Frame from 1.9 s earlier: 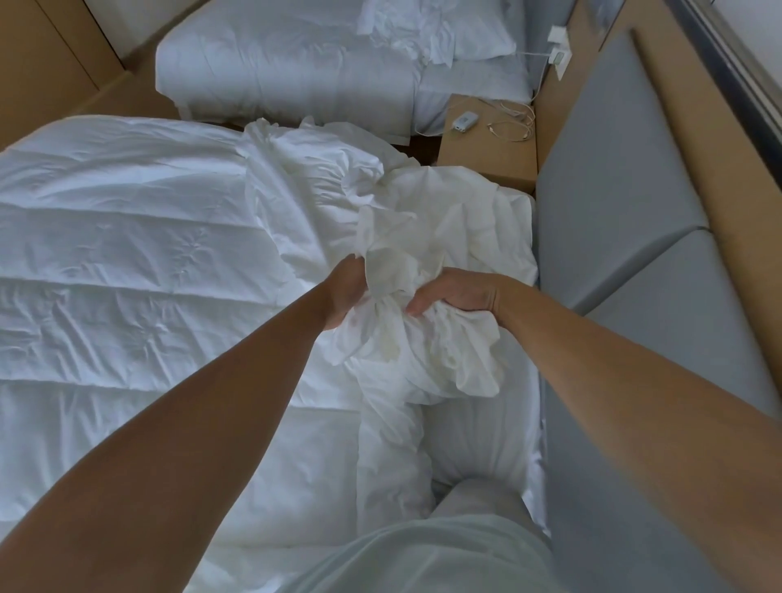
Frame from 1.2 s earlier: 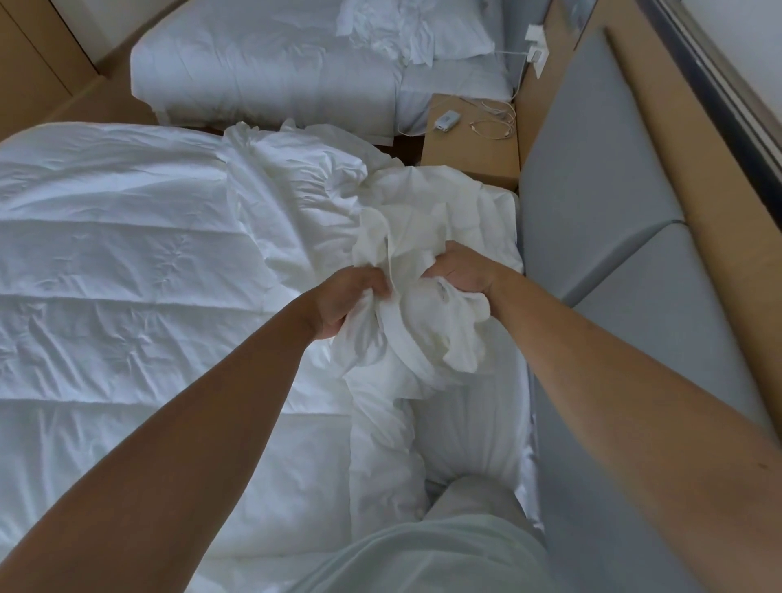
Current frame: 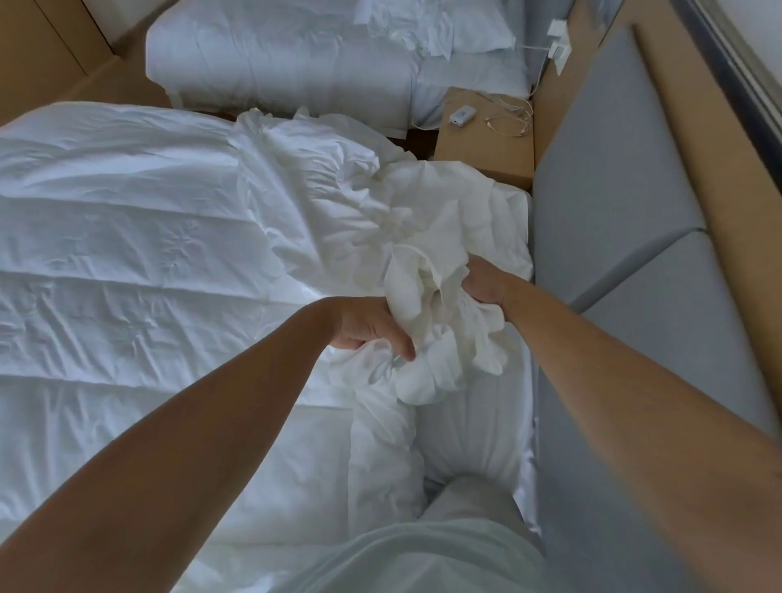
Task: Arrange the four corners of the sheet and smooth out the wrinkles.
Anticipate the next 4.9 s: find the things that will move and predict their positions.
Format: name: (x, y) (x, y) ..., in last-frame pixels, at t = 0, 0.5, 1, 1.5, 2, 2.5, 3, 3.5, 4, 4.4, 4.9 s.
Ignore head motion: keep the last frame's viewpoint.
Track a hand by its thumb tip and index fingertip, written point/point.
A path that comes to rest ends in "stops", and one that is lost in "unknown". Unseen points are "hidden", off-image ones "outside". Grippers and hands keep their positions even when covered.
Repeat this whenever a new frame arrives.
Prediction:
white crumpled sheet: (409, 263) (415, 262) (415, 258) (421, 264) (422, 256) (425, 261) (425, 253) (416, 249) (417, 245) (426, 244) (428, 241)
left hand: (408, 364)/(428, 344) (385, 357)/(397, 340) (403, 291)/(407, 293) (406, 336)/(423, 327) (409, 300)/(422, 292) (425, 346)/(437, 329) (420, 283)/(421, 290) (425, 309)/(433, 301) (409, 298)/(419, 301) (417, 273)/(427, 279) (416, 306)/(432, 302)
right hand: (449, 272)/(447, 278) (441, 291)/(433, 297) (429, 306)/(410, 305) (453, 275)/(445, 282) (428, 339)/(416, 317) (461, 272)/(450, 283) (437, 331)/(426, 316) (434, 272)/(418, 269) (436, 264)/(426, 269) (432, 307)/(412, 286) (440, 255)/(431, 245)

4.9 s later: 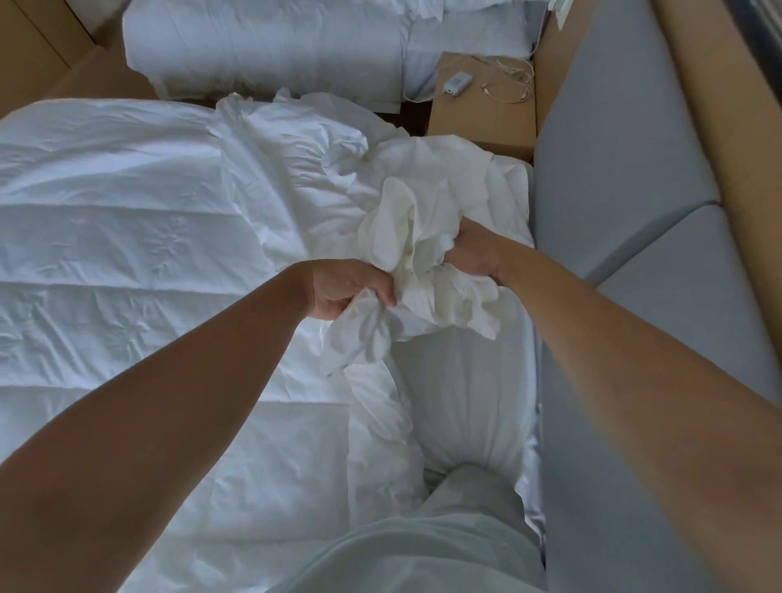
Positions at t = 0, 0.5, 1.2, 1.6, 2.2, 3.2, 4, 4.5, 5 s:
white crumpled sheet: (403, 235) (407, 231) (414, 226) (422, 237) (437, 225) (438, 225) (420, 227) (396, 244) (390, 252)
left hand: (391, 308)/(412, 300) (398, 294)/(419, 279) (412, 225)/(407, 236) (386, 236)/(383, 236) (384, 231)/(378, 235) (358, 225)/(349, 242) (401, 311)/(420, 285) (355, 289)/(380, 277) (366, 269)/(376, 282)
right hand: (418, 249)/(407, 239) (424, 247)/(427, 235) (428, 243)/(448, 216) (446, 308)/(421, 323) (521, 218)/(526, 207) (381, 290)/(379, 292) (381, 298)/(372, 272) (440, 292)/(426, 299) (422, 308)/(400, 301)

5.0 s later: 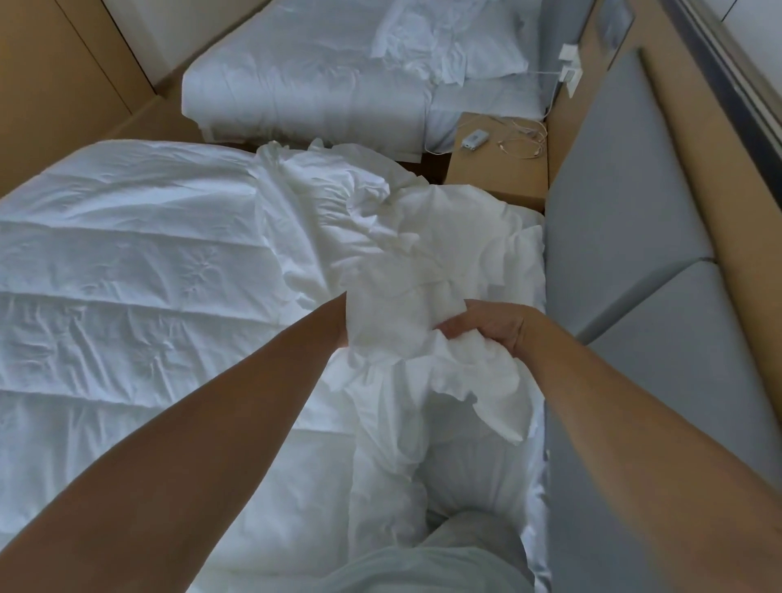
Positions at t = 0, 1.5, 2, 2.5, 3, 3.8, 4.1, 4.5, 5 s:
white crumpled sheet: (406, 287) (423, 282) (422, 283) (422, 280) (418, 282) (411, 282) (428, 281) (426, 273) (425, 270)
left hand: (382, 301)/(391, 314) (406, 344)/(424, 337) (406, 340)/(419, 323) (406, 316)/(414, 311) (419, 278)/(426, 290) (390, 273)/(398, 286) (419, 341)/(435, 338) (427, 292)/(431, 278) (421, 280)/(427, 278)
right hand: (432, 339)/(412, 332) (452, 275)/(433, 283) (460, 309)/(447, 310) (454, 300)/(435, 299) (483, 255)/(462, 269) (444, 347)/(421, 336) (470, 297)/(455, 294) (450, 297)/(440, 308) (459, 276)/(446, 260)

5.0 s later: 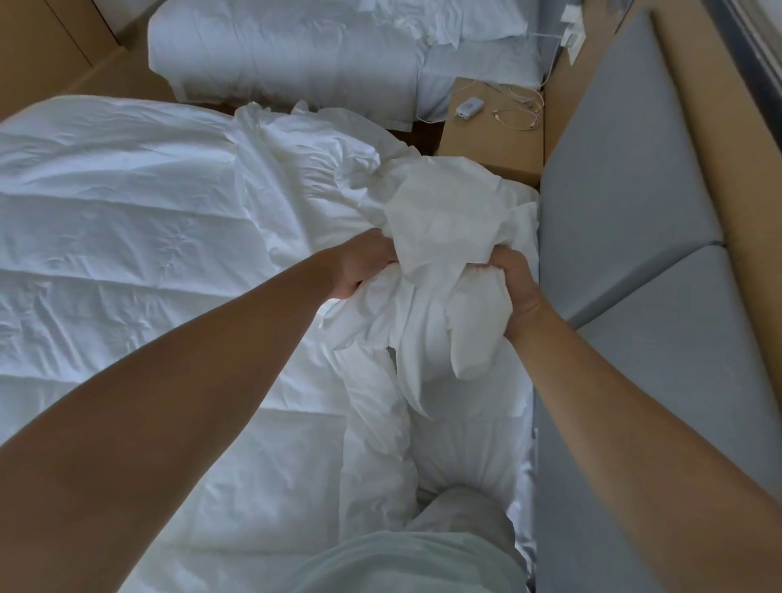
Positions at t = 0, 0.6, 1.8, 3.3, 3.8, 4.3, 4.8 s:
white crumpled sheet: (425, 251) (420, 250) (403, 259) (414, 258) (404, 263) (410, 253) (400, 250)
left hand: (421, 261)/(426, 259) (401, 312)/(421, 307) (408, 258)/(411, 253) (401, 276)/(408, 267) (408, 256)/(413, 266) (410, 275)/(414, 269) (379, 262)/(383, 273)
right hand: (465, 258)/(449, 241) (474, 251)/(459, 250) (429, 348)/(400, 338) (442, 299)/(428, 277) (424, 354)/(423, 336) (460, 311)/(446, 305) (445, 340)/(432, 318)

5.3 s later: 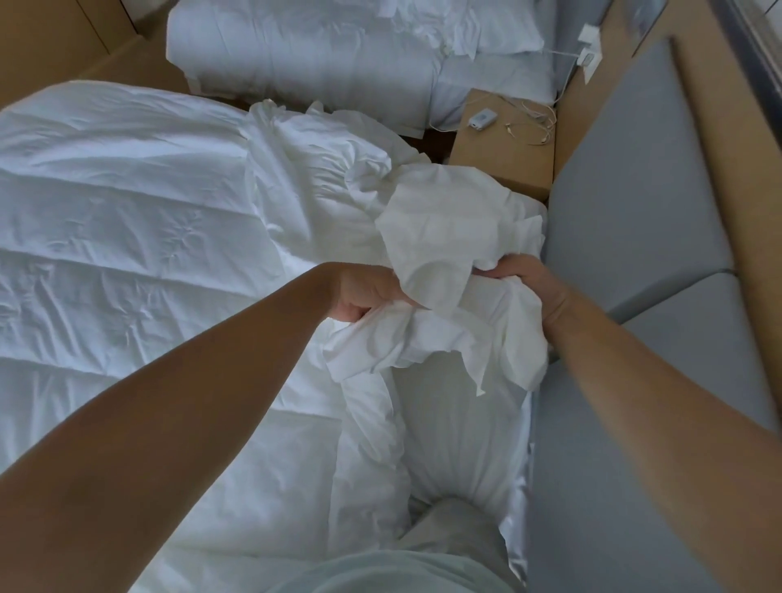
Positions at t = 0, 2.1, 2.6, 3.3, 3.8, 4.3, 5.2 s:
white crumpled sheet: (422, 251) (438, 260) (434, 253) (447, 258) (438, 262) (441, 257) (455, 261)
left hand: (429, 317)/(441, 310) (445, 261)/(446, 253) unknown
right hand: (470, 274)/(455, 262) (431, 346)/(415, 326) (457, 322)/(435, 307) (476, 272)/(460, 263) (466, 261)/(453, 259) (457, 276)/(449, 277) (495, 260)/(477, 255)

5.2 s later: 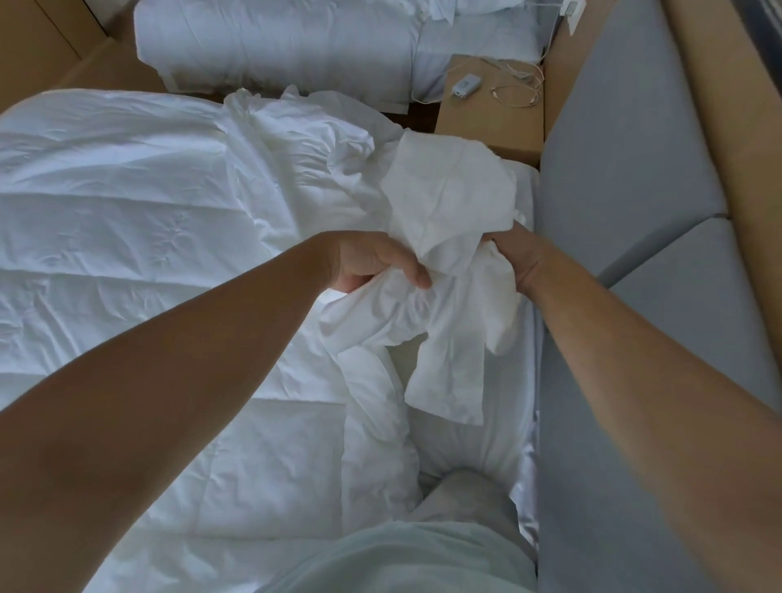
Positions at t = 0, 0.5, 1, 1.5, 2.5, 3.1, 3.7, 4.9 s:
white crumpled sheet: (428, 232) (428, 235) (429, 238) (431, 238) (425, 241) (426, 241) (421, 243) (441, 280)

